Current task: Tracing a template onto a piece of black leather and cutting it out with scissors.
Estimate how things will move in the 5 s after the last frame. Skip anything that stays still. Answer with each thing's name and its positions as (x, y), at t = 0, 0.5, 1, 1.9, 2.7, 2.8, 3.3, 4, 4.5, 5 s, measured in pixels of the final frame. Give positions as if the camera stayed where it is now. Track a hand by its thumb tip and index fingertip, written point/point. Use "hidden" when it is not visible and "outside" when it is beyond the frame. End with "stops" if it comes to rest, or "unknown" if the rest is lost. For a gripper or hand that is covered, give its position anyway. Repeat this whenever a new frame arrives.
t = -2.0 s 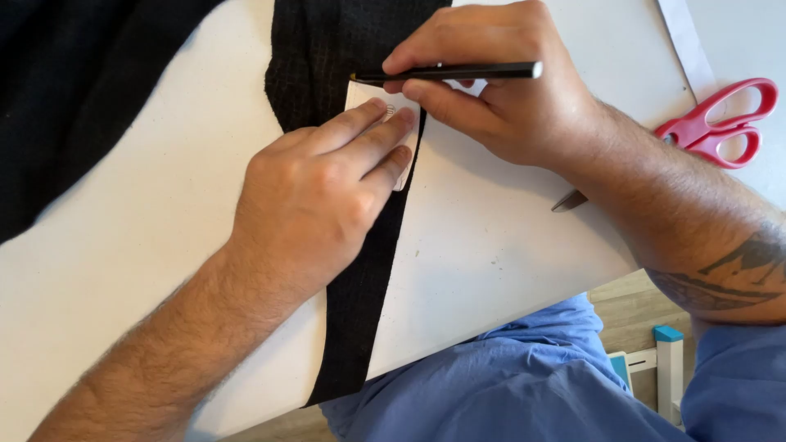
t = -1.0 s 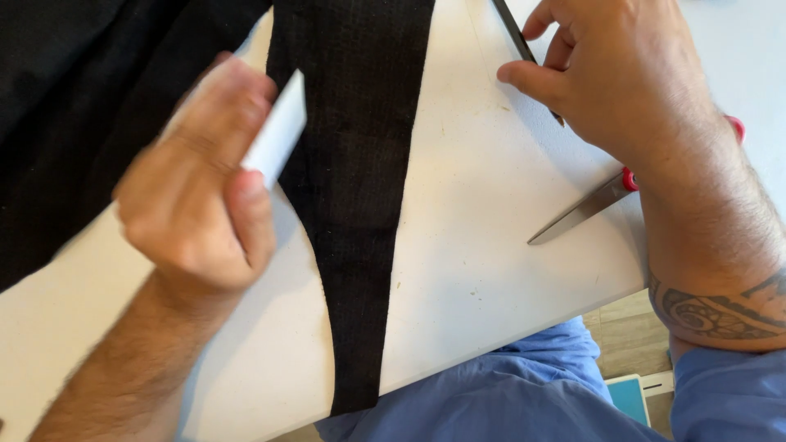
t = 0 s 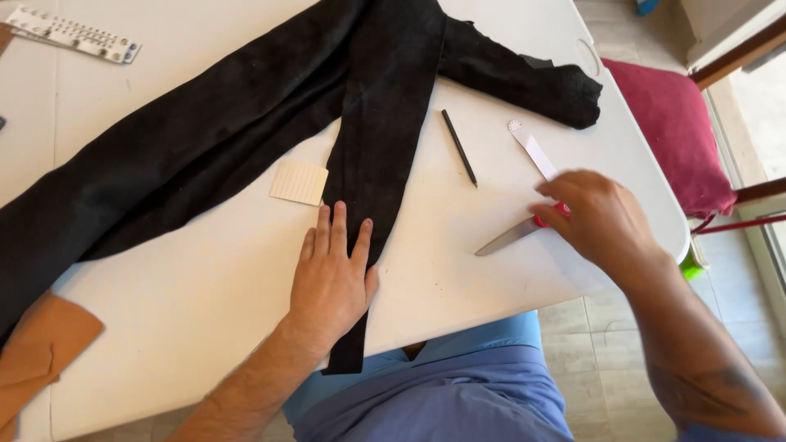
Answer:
lined paper template: (300, 183) (300, 183) (282, 207) (236, 220) stops
red-handled scissors: (540, 220) (554, 220) (555, 221) (516, 260) (531, 259) (524, 257) (445, 232) (437, 231) (421, 230) (407, 228)
large black leather hide: (289, 92) (272, 108) (265, 115) (265, 115) (282, 131) (280, 135) (270, 134) (265, 138) (255, 134) (259, 130)
left hand: (377, 265)/(368, 220) (347, 320)/(354, 277) (331, 254)/(335, 204) (365, 236)/(331, 160) (385, 272)/(358, 212) (373, 271)/(362, 231) (379, 284)/(374, 252) (371, 288)/(374, 254) (372, 288)/(376, 255) (376, 292)/(383, 258)
right hand: (531, 210)/(539, 192) (591, 232)/(569, 209) (585, 248)/(569, 224) (558, 291)/(517, 261) (546, 300)/(538, 281) (542, 294)/(527, 277) (460, 262)/(455, 249) (452, 257)/(442, 244) (437, 252)/(431, 244) (428, 251)/(425, 242)

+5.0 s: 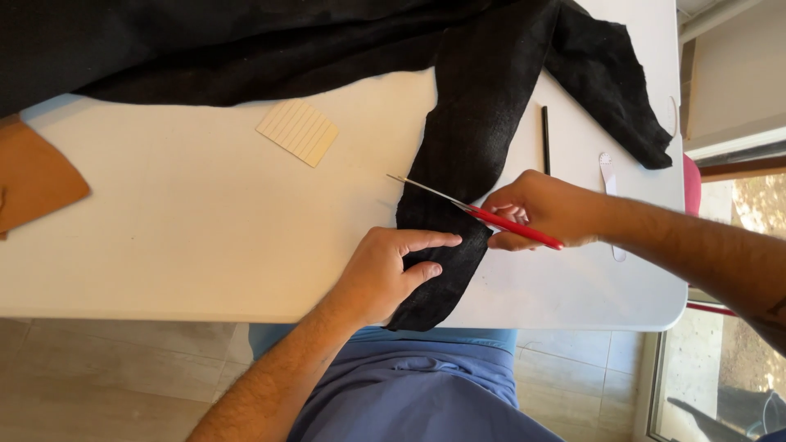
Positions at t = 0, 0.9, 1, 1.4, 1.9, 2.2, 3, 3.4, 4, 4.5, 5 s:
red-handled scissors: (475, 211) (523, 188) (534, 214) (574, 248) (620, 237) (631, 262) (579, 235) (542, 231) (553, 274) (471, 317) (468, 314)
large black leather hide: (368, 34) (386, 15) stops
small tapered black leather piece: hidden (448, 264) (453, 267) (498, 283) (537, 287) (522, 300) (463, 238) (453, 257) (458, 209) (458, 217) (435, 238)
left hand: (436, 266)/(458, 235) (443, 281)/(459, 221) (450, 288)/(456, 199) (501, 249)/(520, 134) (538, 413)/(508, 300) (541, 396)/(456, 267) (424, 242)/(388, 191) (443, 268)/(474, 239) (444, 239)/(400, 173) (457, 257)/(367, 175) (453, 269)/(383, 215)
right hand: (493, 243)/(487, 232) (509, 231)/(512, 222) (510, 253)/(516, 239) (534, 282)/(530, 260) (572, 276)/(560, 246) (574, 303)/(568, 256) (525, 245)/(539, 224) (492, 257)/(506, 240) (512, 303)/(522, 257) (461, 351)/(462, 341) (460, 349)/(451, 318)

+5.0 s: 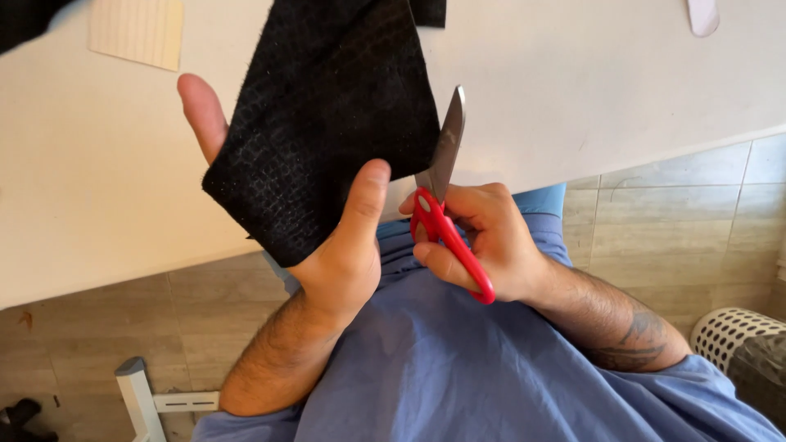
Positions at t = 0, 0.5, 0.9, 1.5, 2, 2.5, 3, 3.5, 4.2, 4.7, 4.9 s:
red-handled scissors: (426, 204) (434, 216) (437, 219) (443, 226) (442, 230) (439, 231) (434, 235) (434, 230) (436, 229) (433, 230) (431, 234)
small tapered black leather piece: (319, 123) (323, 141) (335, 161) (330, 167) (315, 171) (306, 172) (303, 160) (318, 167) (318, 172) (317, 170) (311, 172)
left hand: (370, 155)/(215, 120) (390, 163)/(407, 205) (401, 180)/(414, 214) (405, 180)/(416, 219) (396, 177)/(409, 216) (388, 173)/(392, 207) (381, 157)/(337, 139) (396, 165)/(383, 164) (398, 174)/(387, 171) (392, 170)/(408, 199) (392, 175)/(379, 167)
right hand: (418, 250)/(406, 213) (430, 264)/(443, 258) (429, 259)/(441, 251) (436, 254)/(441, 243) (437, 254)/(431, 236) (436, 254)/(432, 243) (427, 259)/(426, 246) (424, 259)/(420, 241) (427, 253)/(423, 239) (428, 253)/(424, 244) (422, 257)/(420, 245)

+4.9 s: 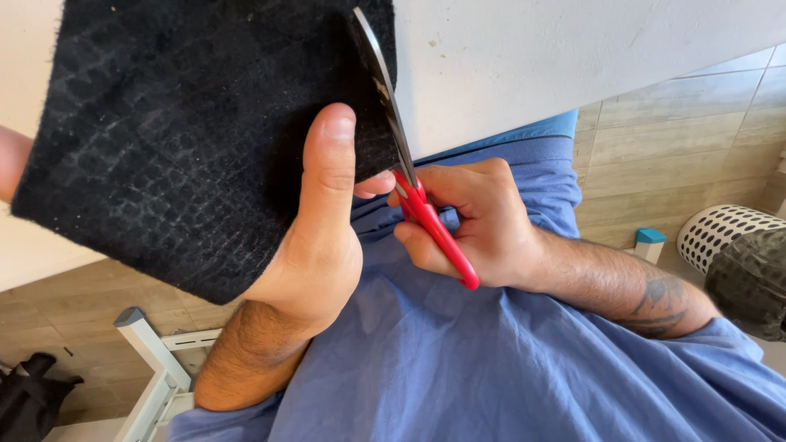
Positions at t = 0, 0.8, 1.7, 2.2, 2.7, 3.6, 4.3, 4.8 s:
red-handled scissors: (409, 190) (419, 192) (421, 192) (442, 154) (462, 151) (469, 170) stops
small tapered black leather piece: (206, 125) (250, 137) (270, 98) (341, 40) (376, 47) (371, 125) (380, 131) (382, 67)
left hand: (339, 117)/(320, 103) (361, 142)/(363, 157) (362, 139)/(389, 190) (358, 260)/(341, 219) (399, 31)/outside (393, 88)/(431, 38) (391, 94)/(430, 44) (383, 91)/(420, 6)
right hand: (400, 224)/(396, 206) (400, 224)/(427, 219) (415, 209)/(427, 223) (435, 196)/(426, 191) (451, 192)/(441, 189) (446, 203)/(461, 202) (443, 194)/(463, 201) (443, 190)/(472, 204)

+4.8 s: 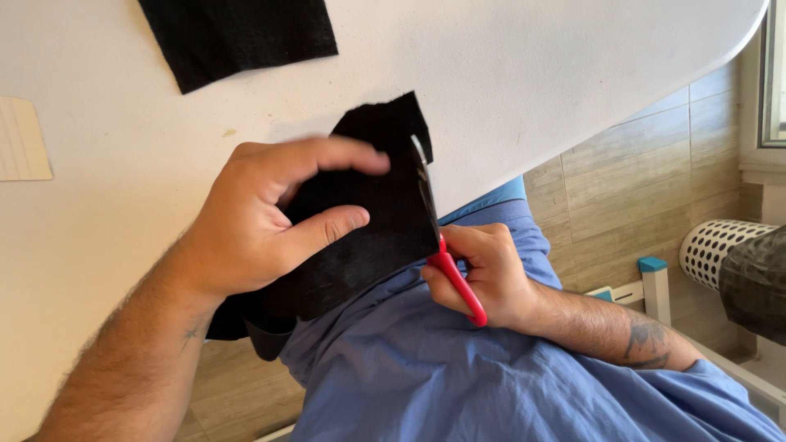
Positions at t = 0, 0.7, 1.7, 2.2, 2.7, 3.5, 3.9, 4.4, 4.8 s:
red-handled scissors: (441, 246) (406, 249) (416, 276) (422, 301) (423, 306) (416, 295) (413, 295) (410, 291) (406, 290)
small tapered black leather piece: (362, 203) (311, 156) (322, 176) (279, 189) (271, 240) (296, 237) (296, 242) (287, 243) (276, 246)
left hand: (366, 213)/(379, 162) (233, 142)/outside (326, 259)/(175, 197) (274, 225)/(159, 178) (316, 271)/(187, 218) (334, 270)/(210, 219) (333, 275)/(211, 225) (327, 275)/(201, 223) (317, 274)/(189, 224)
right hand: (428, 265)/(453, 272) (408, 287)/(401, 288) (415, 323)/(401, 314) (417, 362)/(436, 349) (436, 353)/(410, 322) (424, 338)/(402, 307) (423, 338)/(400, 308) (421, 325)/(403, 305) (419, 321)/(400, 304)

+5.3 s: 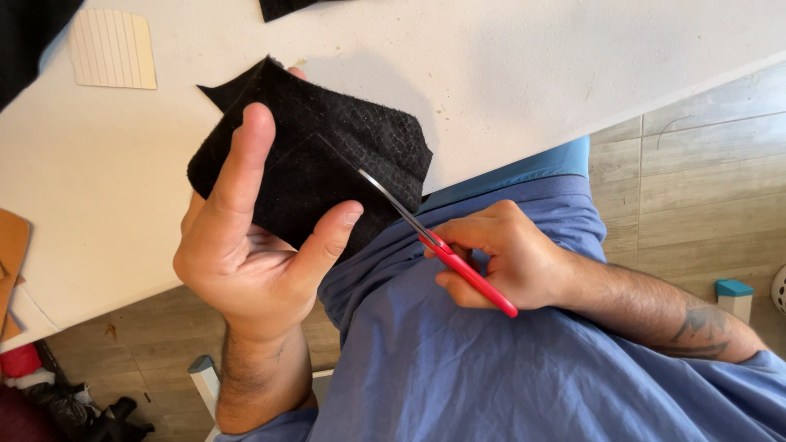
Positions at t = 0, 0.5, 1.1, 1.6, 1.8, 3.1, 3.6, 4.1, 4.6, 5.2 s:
red-handled scissors: (435, 243) (430, 233) (427, 231) (428, 231) (427, 232) (428, 231) (429, 232) (430, 221) (432, 227) (437, 223)
small tapered black leather piece: (317, 153) (338, 165) (332, 165) (331, 163) (326, 156) (326, 173) (329, 172) (343, 177) (341, 178) (361, 183)
left hand: (355, 194)/(249, 125) (376, 199)/(283, 126) (375, 200)/(280, 120) (370, 199)/(272, 127) (344, 180)/(261, 133) (363, 187)/(279, 131) (373, 195)/(288, 133) (387, 192)/(310, 133) (389, 203)/(309, 140) (406, 207)/(328, 138)
right hand: (439, 275)/(426, 255) (439, 272)/(420, 247) (439, 261)/(422, 245) (441, 258)/(420, 238) (435, 260)/(421, 241) (431, 257)/(415, 235) (434, 266)/(422, 243) (439, 255)/(427, 237) (449, 253)/(425, 237) (450, 250)/(441, 242)

